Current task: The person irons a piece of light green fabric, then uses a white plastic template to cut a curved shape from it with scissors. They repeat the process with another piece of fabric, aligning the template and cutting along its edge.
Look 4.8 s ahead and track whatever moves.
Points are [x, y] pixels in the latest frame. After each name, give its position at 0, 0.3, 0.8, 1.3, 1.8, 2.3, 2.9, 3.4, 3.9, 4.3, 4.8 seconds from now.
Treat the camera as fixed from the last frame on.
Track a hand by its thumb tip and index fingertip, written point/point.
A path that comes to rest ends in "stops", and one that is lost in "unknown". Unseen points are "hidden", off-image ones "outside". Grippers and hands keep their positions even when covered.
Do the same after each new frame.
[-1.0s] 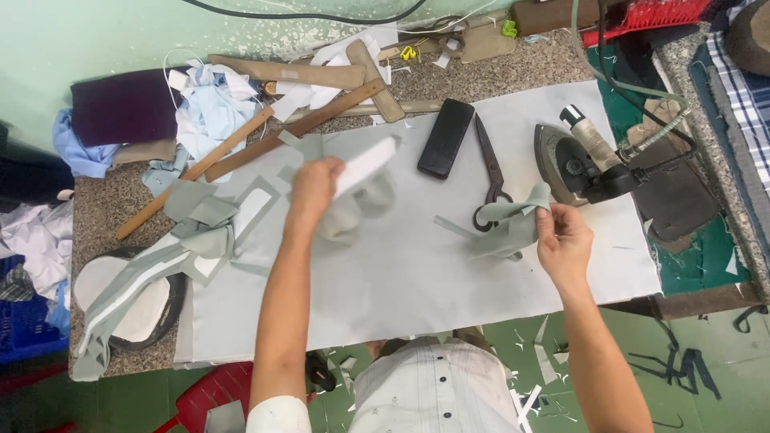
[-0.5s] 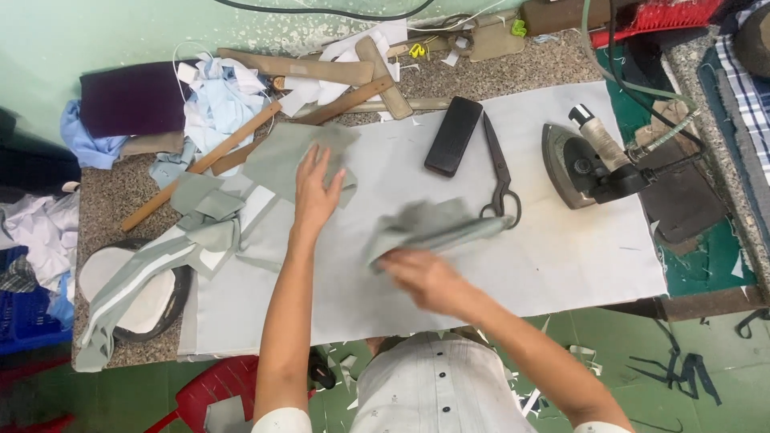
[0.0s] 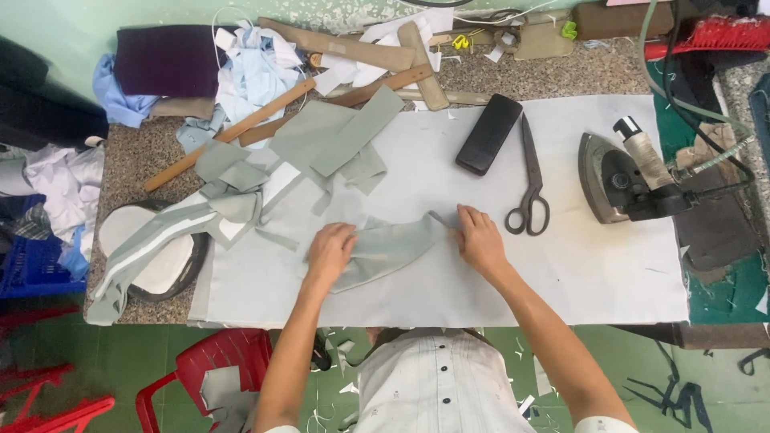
light green fabric panel with thin tail: [387, 249] [385, 248] [419, 144] [415, 218] [436, 301] [406, 237] [399, 225] [396, 242] [386, 235] stops
green fabric strip with white backing: [359, 131] [359, 131] [359, 131] [359, 131] [359, 131] [359, 131] [359, 131] [359, 131] [359, 131] [364, 127] [338, 153]
left hand: [356, 238]/[356, 227] [353, 247]/[346, 238] [332, 171]/[351, 164] [364, 266]/[371, 257] [346, 289]/[349, 286] [346, 213]/[343, 209] [371, 305]/[357, 277] [397, 295]/[385, 264] [339, 249]/[317, 230] [340, 173]/[330, 158] [334, 191]/[334, 188]
right hand: [460, 234]/[460, 209] [484, 201]/[486, 200] [616, 174]/[613, 173] [533, 279]/[533, 276] [603, 298]/[589, 299] [518, 166]/[521, 153] [456, 290]/[456, 260] [442, 278]/[443, 250] [417, 249]/[420, 225] stops

